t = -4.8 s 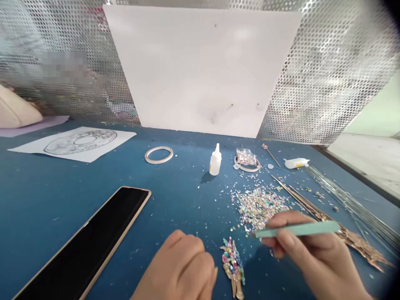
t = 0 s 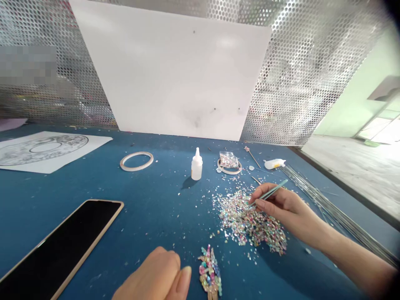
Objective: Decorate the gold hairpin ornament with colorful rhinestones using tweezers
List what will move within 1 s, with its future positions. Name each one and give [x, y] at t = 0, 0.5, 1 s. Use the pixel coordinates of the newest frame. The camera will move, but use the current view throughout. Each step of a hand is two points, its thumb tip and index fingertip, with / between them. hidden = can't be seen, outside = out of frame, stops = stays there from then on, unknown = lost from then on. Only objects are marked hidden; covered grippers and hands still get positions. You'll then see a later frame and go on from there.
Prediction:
mint green tweezers: [269, 193] [267, 200] [267, 204]
right hand: [256, 200]/[253, 201] [255, 211]/[255, 217] [252, 214]/[254, 219]

